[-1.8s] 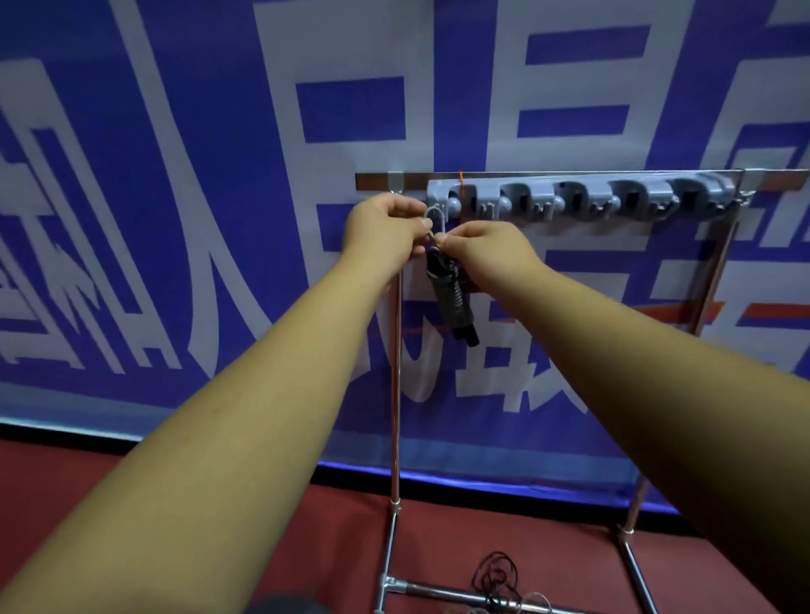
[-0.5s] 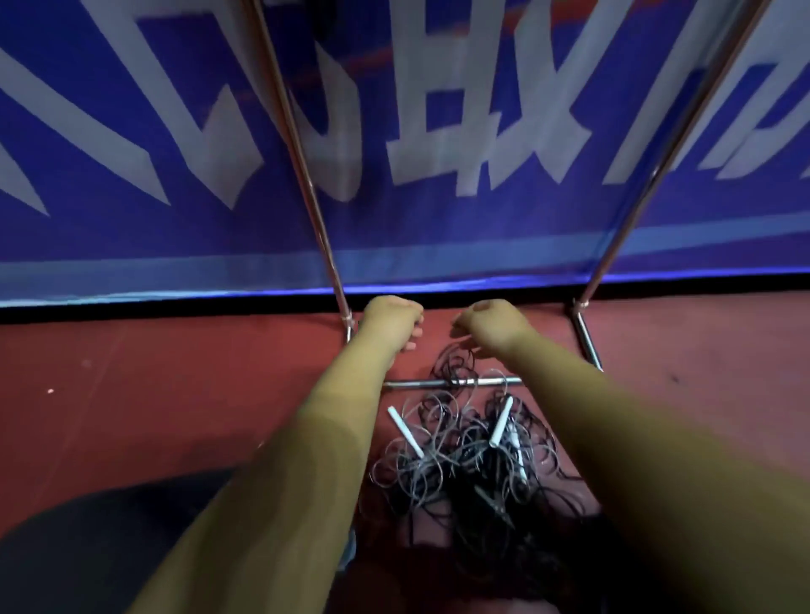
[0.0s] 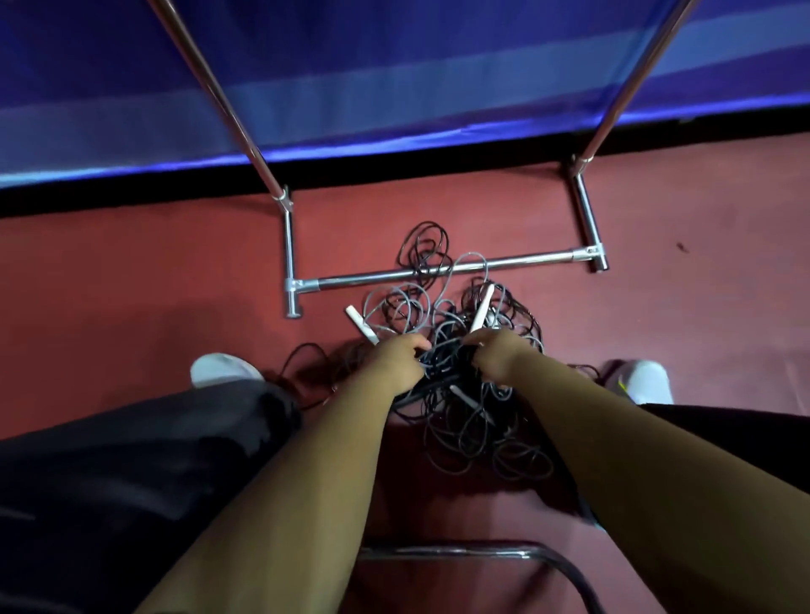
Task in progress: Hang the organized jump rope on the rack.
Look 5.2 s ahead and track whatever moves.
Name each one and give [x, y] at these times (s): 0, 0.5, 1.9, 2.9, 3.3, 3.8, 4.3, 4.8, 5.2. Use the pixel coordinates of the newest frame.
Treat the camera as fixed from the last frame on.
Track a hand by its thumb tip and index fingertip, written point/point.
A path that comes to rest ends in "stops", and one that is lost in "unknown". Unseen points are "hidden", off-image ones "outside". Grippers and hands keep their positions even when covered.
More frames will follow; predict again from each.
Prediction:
gray jump rope with white handles: [430, 319] [464, 323] hidden hidden [809, 301] [767, 338] [729, 288] [573, 385] outside
left hand: [414, 372]/[434, 354] [427, 351]/[434, 356] [491, 329]/[487, 330] [462, 262]/[509, 234] [474, 180]/[489, 196] [415, 204]/[469, 174] [461, 210]/[475, 219] [361, 109]/[391, 108] [478, 308]/[505, 292]
right hand: [479, 359]/[461, 345] [484, 342]/[471, 335] [758, 12]/[655, 146] [571, 94]/[513, 165] [576, 187]/[542, 209] [548, 176]/[506, 203] [594, 141]/[547, 149] [476, 247]/[464, 268] [659, 60]/[630, 86]

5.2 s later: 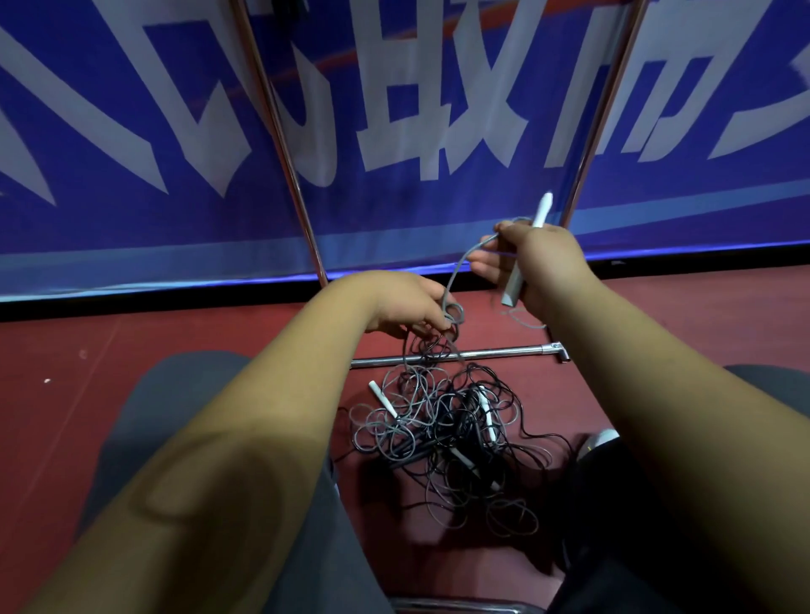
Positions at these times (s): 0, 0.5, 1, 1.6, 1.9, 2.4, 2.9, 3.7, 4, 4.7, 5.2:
gray jump rope with white handles: [491, 273] [505, 270] [492, 287] [460, 310] [458, 303] [482, 288] [466, 296] [454, 308] [478, 278] [456, 317] [481, 282]
left hand: [444, 324]/[457, 319] [420, 350]/[380, 362] [422, 296]/[418, 316] [422, 241]/[430, 236] [402, 232]/[411, 244] [435, 283]/[440, 290] [416, 260]/[427, 258] [411, 223]/[418, 237] [425, 297]/[446, 293] [417, 232]/[425, 236] [430, 326]/[452, 326]
right hand: [499, 230]/[493, 237] [540, 228]/[530, 227] [515, 263]/[516, 269] [441, 308]/[427, 312] [446, 283]/[436, 289] [481, 259]/[472, 266] [451, 273]/[440, 282] [439, 297]/[429, 306] [472, 237]/[463, 243] [439, 310]/[425, 309] [485, 229]/[475, 237]

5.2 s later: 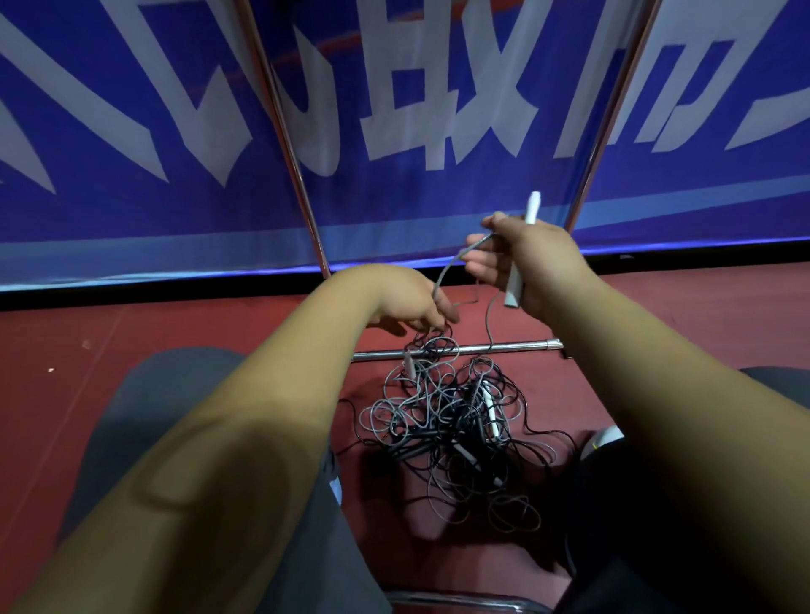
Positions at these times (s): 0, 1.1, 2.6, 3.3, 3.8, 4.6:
gray jump rope with white handles: [487, 276] [473, 310] [451, 273] [453, 256] [450, 259] [488, 220]
left hand: [434, 320]/[457, 321] [392, 256]/[394, 257] [407, 242]/[418, 239] [427, 195]/[432, 213] [438, 222]/[437, 219] [466, 299]/[467, 299]
right hand: [492, 221]/[482, 229] [435, 276]/[436, 298] [438, 273]/[440, 280] [446, 264]/[435, 266] [436, 290]/[420, 267] [465, 218]/[453, 218]

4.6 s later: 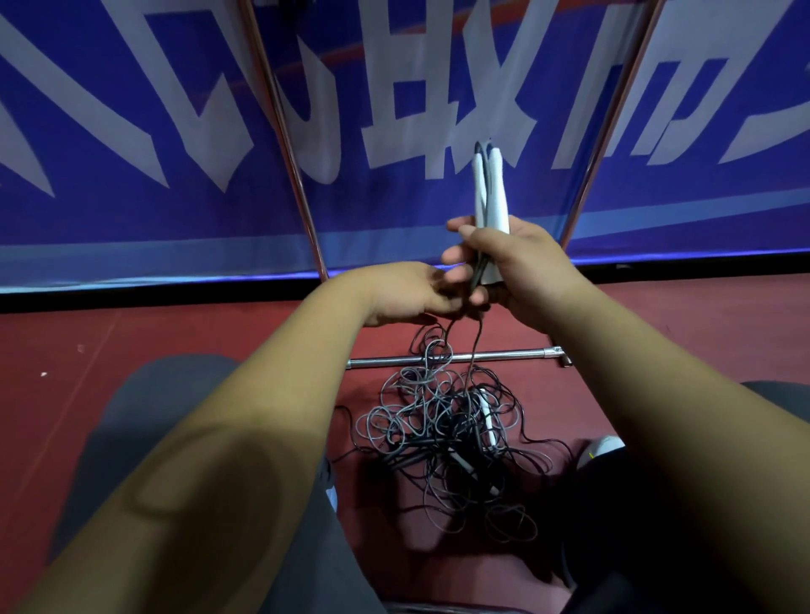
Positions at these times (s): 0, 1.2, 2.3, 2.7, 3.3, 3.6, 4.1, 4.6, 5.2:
gray jump rope with white handles: [487, 230] [516, 227] [478, 244] [493, 231] [462, 269] [450, 335] [468, 295] [488, 244] [472, 240]
left hand: [465, 308]/[466, 308] [465, 313]/[484, 310] [419, 275]/[424, 285] [442, 342]/[467, 317] [427, 257]/[436, 252] [450, 276]/[454, 266] [445, 285]/[466, 277] [434, 257]/[434, 272] [468, 208]/[463, 245]
right hand: [465, 229]/[454, 229] [488, 221]/[491, 222] [455, 265]/[448, 242] [467, 249]/[460, 236] [455, 305]/[443, 295] [467, 388]/[444, 384] [468, 337]/[472, 334] [459, 251]/[471, 253] [466, 248]/[460, 253]

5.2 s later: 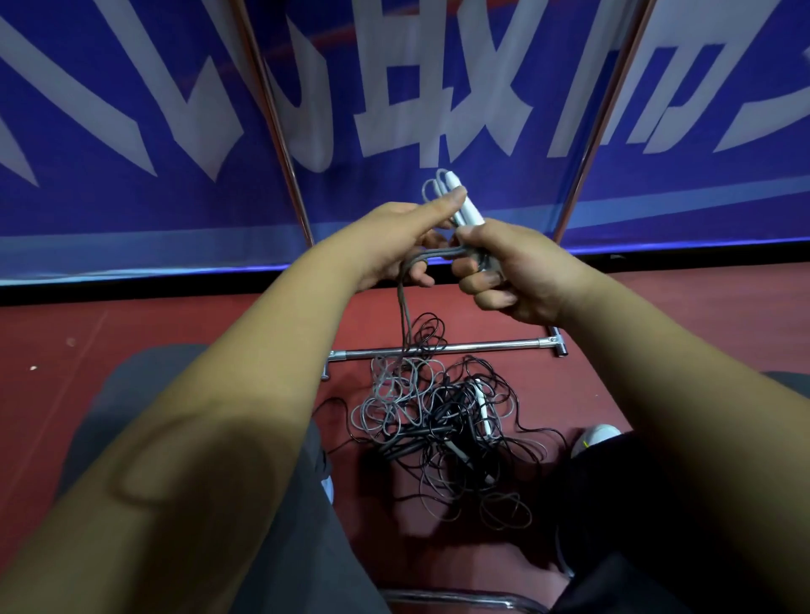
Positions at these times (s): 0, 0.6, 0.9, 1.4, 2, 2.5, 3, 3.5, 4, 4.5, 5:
gray jump rope with white handles: [467, 228] [462, 227] [497, 219] [486, 218] [437, 309] [454, 273] [463, 244] [482, 235] [488, 226] stops
left hand: [463, 194]/[458, 233] [456, 185]/[445, 232] [445, 274]/[449, 286] [410, 283]/[411, 295] [451, 251]/[463, 255] [443, 250]/[455, 242] [434, 290]/[419, 278] [451, 261]/[434, 246] [437, 275]/[440, 258] [464, 273]/[451, 265] [443, 271]/[444, 267]
right hand: [462, 235]/[455, 241] [455, 236]/[452, 238] [488, 231]/[490, 227] [484, 227]/[494, 232] [458, 339]/[447, 344] [457, 303]/[459, 297] [465, 223]/[457, 259] [485, 231]/[476, 249] [484, 234]/[472, 238] [490, 234]/[479, 239] [491, 227]/[475, 231]

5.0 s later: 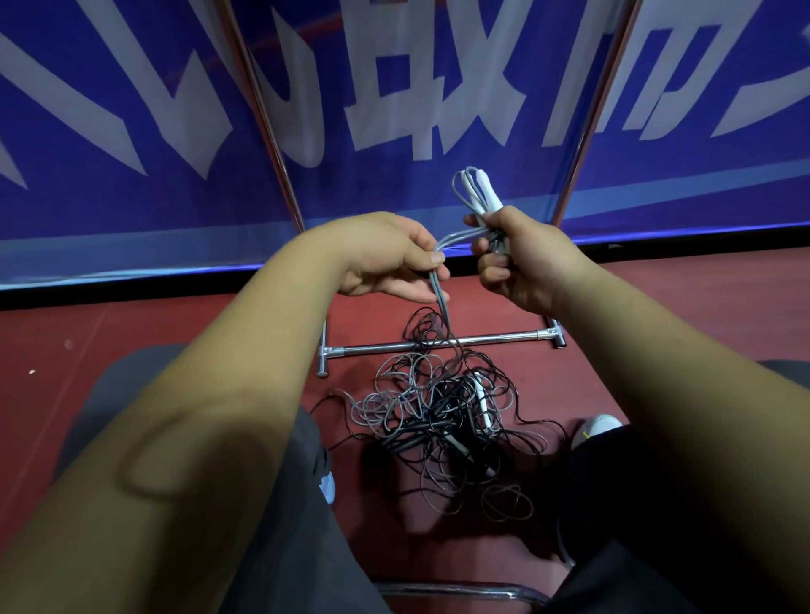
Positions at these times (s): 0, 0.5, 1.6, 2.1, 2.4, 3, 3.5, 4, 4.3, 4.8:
gray jump rope with white handles: [485, 218] [467, 219] [439, 298] [445, 288] [459, 251] [474, 225] [476, 224] [486, 214] [475, 217] [471, 224]
left hand: [437, 264]/[438, 261] [424, 271]/[425, 281] [442, 266]/[452, 260] [440, 255]/[453, 249] [419, 265]/[434, 259] [431, 229]/[438, 232] [405, 226]/[414, 238] [420, 258]/[425, 246] [407, 269]/[408, 265] [412, 290]/[401, 301]
right hand: [484, 219]/[469, 223] [471, 212]/[445, 227] [458, 317]/[430, 325] [452, 302]/[453, 309] [462, 261]/[453, 269] [483, 193]/[451, 235] [480, 204]/[453, 234] [490, 193]/[469, 224] [479, 219]/[457, 229] [473, 231]/[471, 233]

